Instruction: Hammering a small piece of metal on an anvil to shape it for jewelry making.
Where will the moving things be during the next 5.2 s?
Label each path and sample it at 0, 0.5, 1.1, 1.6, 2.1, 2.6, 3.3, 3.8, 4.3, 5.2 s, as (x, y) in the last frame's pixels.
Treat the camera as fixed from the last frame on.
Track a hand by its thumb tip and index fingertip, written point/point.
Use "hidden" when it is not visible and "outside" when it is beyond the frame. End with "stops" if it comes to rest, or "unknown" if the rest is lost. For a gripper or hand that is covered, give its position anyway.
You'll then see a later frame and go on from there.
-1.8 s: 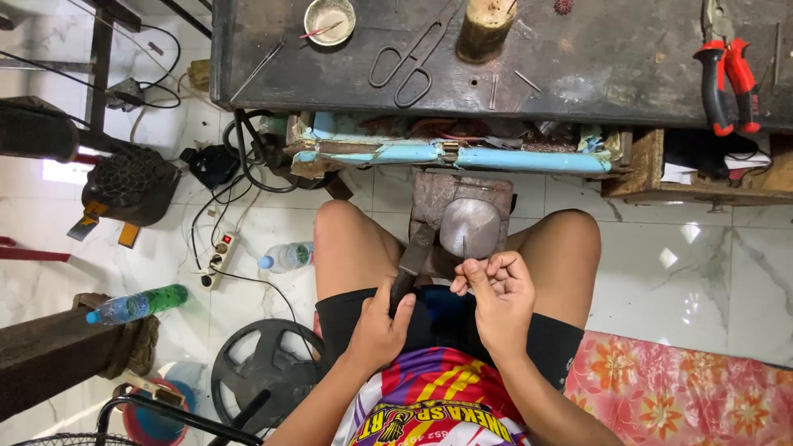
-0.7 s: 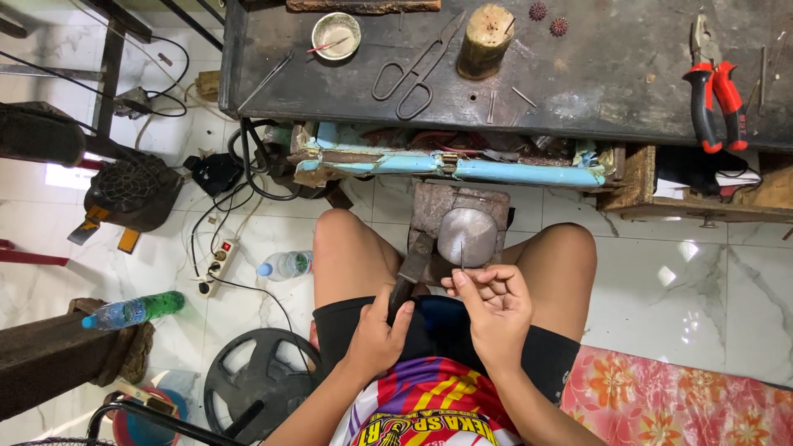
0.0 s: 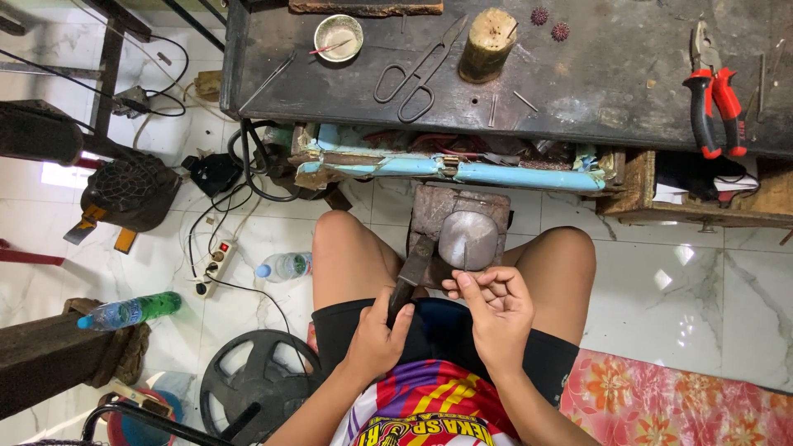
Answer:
dark-handled metal hammer: (411, 273) (410, 272) (404, 282) (452, 305) (442, 296) (453, 320) (444, 293) (448, 299) (443, 311) (440, 291)
thin metal rod workpiece: (465, 258) (464, 264) (448, 295) hidden hidden hidden hidden hidden hidden hidden
left hand: (410, 308)/(402, 313) (410, 308)/(400, 315) (402, 329)/(405, 323) (439, 357)/(442, 324) (431, 339)/(438, 311) (438, 371)/(443, 336) (436, 341)/(433, 335) (435, 353)/(433, 343) (437, 367)/(438, 356) (427, 338)/(423, 337)
right hand: (463, 280)/(478, 284) (464, 278)/(486, 254) (458, 300)/(450, 293) (450, 288)/(440, 275) (467, 286)/(444, 291) (452, 288)/(445, 269) (452, 286)/(440, 291) (452, 284)/(439, 286) (449, 285)/(438, 288) (453, 281)/(447, 309)

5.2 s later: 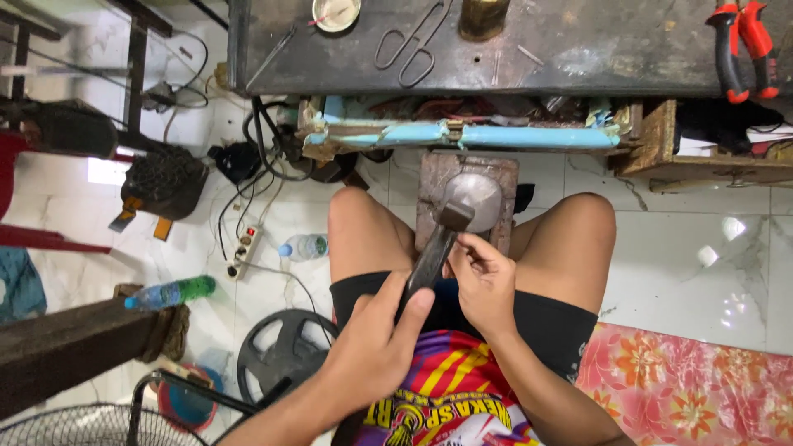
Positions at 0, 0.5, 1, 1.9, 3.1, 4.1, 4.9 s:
left hand: (424, 292)/(424, 295) (423, 309)/(428, 302) (425, 289)/(437, 276) (425, 293)/(429, 282) (421, 308)/(424, 299) (429, 297)/(433, 291) (431, 292)/(437, 285)
right hand: (455, 242)/(450, 269) (454, 244)/(442, 241) (456, 243)/(445, 258) (455, 243)/(445, 260) (450, 245)/(450, 252) (458, 245)/(455, 262) (457, 244)/(457, 265)

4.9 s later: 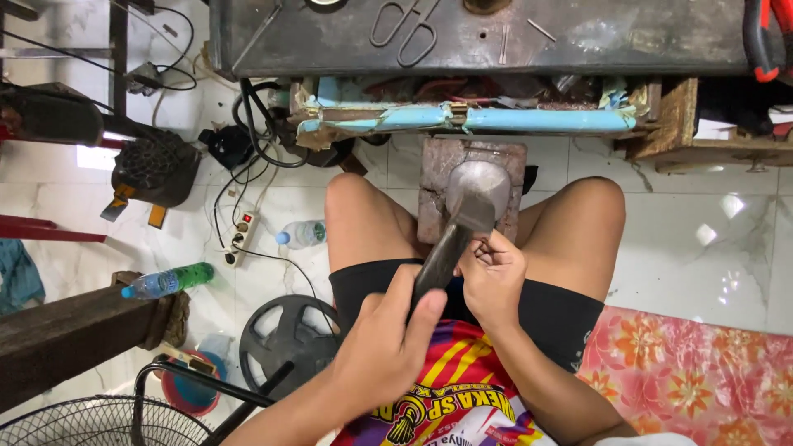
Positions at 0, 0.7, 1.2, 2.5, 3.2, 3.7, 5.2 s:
dark-handled metal hammer: (451, 245) (444, 243) (447, 247) (447, 251) (451, 244) (451, 243) (402, 244)
left hand: (437, 294)/(443, 284) (433, 291)/(432, 295) (432, 298)/(435, 292) (429, 308)/(431, 297) (439, 291)/(440, 288) (440, 291)/(440, 284) (400, 277)/(403, 282)
right hand: (462, 237)/(462, 259) (462, 237)/(463, 249) (462, 237)/(459, 261) (464, 237)/(456, 252) (464, 238)/(455, 244) (460, 238)/(458, 252) (463, 232)/(465, 245)

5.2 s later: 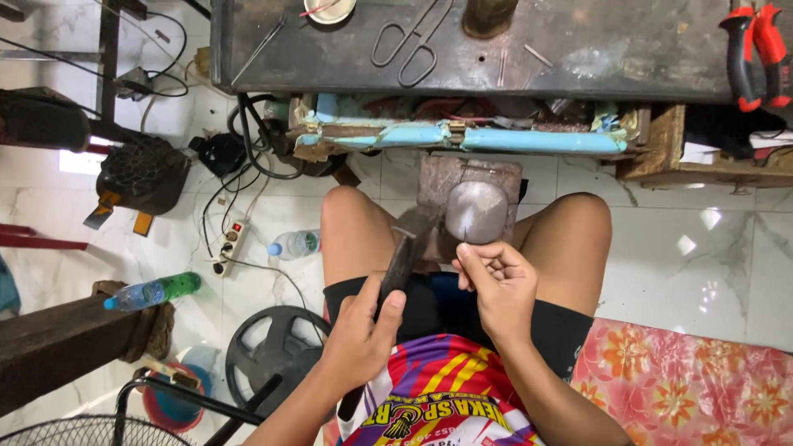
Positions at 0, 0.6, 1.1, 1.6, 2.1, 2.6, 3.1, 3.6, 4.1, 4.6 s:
dark-handled metal hammer: (401, 260) (421, 268) (421, 266) (421, 265) (421, 265) (421, 264) (420, 264) (420, 264) (410, 284) (415, 284)
thin metal rod workpiece: (466, 237) (471, 233) (475, 232) (477, 232) (478, 231) (480, 231) (478, 231) (477, 233) (435, 271) (434, 270)
left hand: (400, 294)/(402, 298) (416, 294)/(411, 288) (417, 293)/(411, 289) (419, 289)/(414, 286) (418, 289)/(414, 287) (418, 289)/(414, 286) (418, 288)/(414, 287) (417, 291)/(411, 292) (404, 324)/(410, 305) (414, 310)/(416, 302)
right hand: (462, 249)/(464, 262) (466, 261)/(497, 247) (473, 250)/(487, 254) (477, 250)/(491, 256) (471, 252)/(496, 248) (477, 251)/(491, 251) (477, 252)/(483, 254) (477, 250)/(472, 258) (434, 277)/(428, 287) (439, 266)/(431, 278)

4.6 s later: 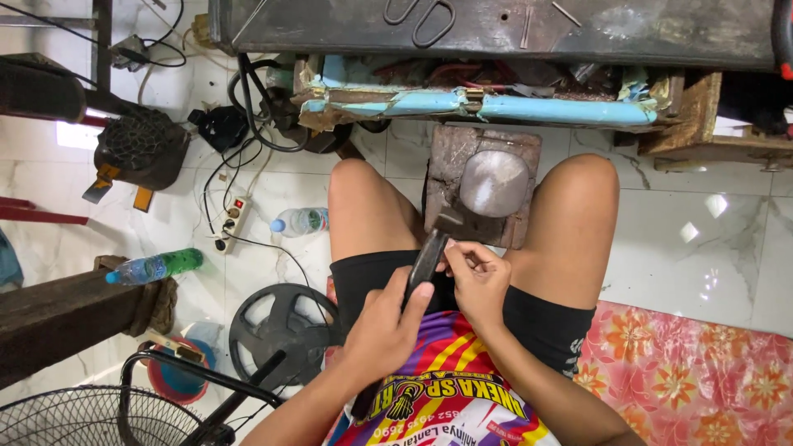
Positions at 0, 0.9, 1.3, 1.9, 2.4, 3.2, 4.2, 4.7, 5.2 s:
dark-handled metal hammer: (426, 260) (466, 229) (465, 233) (471, 238) (469, 231) (466, 241) (466, 236) (460, 251) (468, 230)
left hand: (426, 286)/(427, 278) (454, 279)/(449, 264) (449, 288)/(451, 267) (461, 293)/(459, 276) (458, 283)/(459, 274) (455, 298)/(456, 272) (454, 289)/(450, 285) (445, 314)/(449, 284) (453, 279)/(454, 274)
right hand: (450, 243)/(442, 255) (477, 234)/(472, 258) (474, 230)/(467, 225) (476, 230)/(464, 223) (477, 229)/(463, 228) (476, 230)/(463, 228) (476, 229)/(464, 236) (469, 233)/(461, 231) (479, 230)/(462, 232)

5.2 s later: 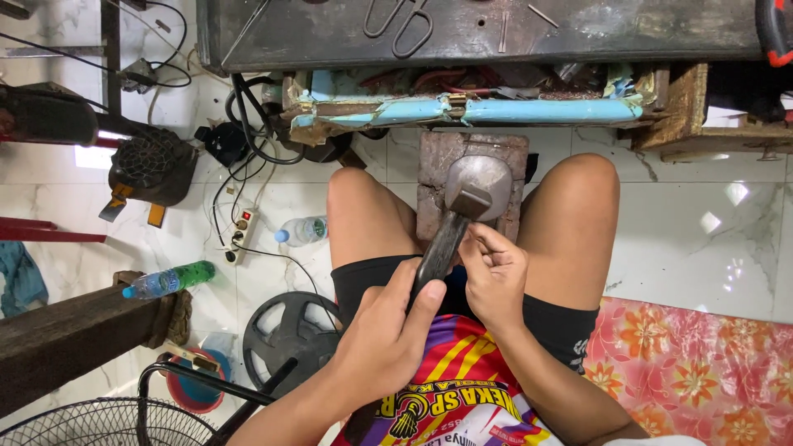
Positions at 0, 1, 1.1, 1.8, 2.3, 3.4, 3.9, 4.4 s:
dark-handled metal hammer: (450, 235) (451, 239) (450, 241) (445, 241) (403, 234) (422, 254) (419, 258) (417, 237)
thin metal rod workpiece: hidden hidden hidden hidden (464, 218) hidden (439, 252) (471, 226)
left hand: (435, 285)/(440, 279) (437, 291)/(439, 276) (437, 293)/(438, 276) (433, 292)/(435, 280) (397, 280)/(411, 272) (411, 298)/(415, 289) (412, 298)/(419, 284) (411, 269)/(403, 279)
right hand: (466, 234)/(451, 236) (465, 233)/(459, 253) (464, 235)/(449, 238) (466, 230)/(465, 265) (463, 230)/(450, 224) (443, 251)/(433, 262) (444, 248)/(434, 260) (472, 248)/(462, 241)

